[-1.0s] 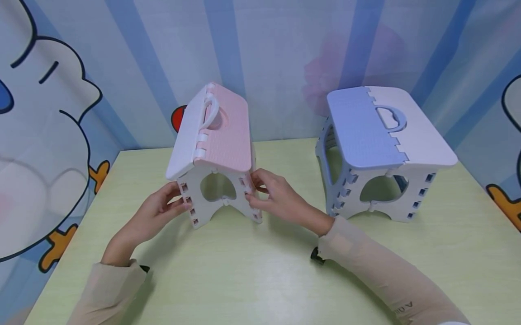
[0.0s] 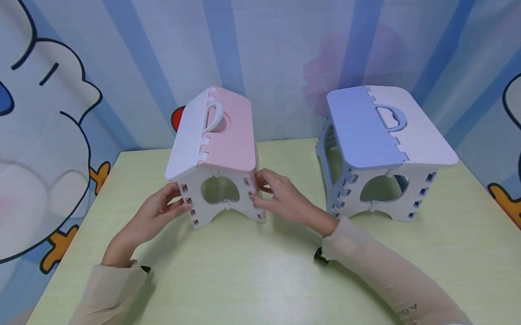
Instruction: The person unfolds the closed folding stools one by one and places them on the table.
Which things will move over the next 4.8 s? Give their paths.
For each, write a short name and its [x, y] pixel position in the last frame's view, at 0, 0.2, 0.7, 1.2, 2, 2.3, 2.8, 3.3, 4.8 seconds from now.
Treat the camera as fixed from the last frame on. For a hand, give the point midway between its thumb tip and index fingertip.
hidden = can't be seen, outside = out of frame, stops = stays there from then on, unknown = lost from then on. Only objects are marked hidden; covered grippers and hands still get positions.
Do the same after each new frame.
left hand: [195, 193] [196, 193] [197, 193] [197, 194] [181, 181] [172, 171] [170, 156] [185, 141] [207, 127]
right hand: [251, 189] [251, 188] [250, 189] [251, 187] [265, 168] [267, 156] [263, 138] [247, 122] [225, 123]

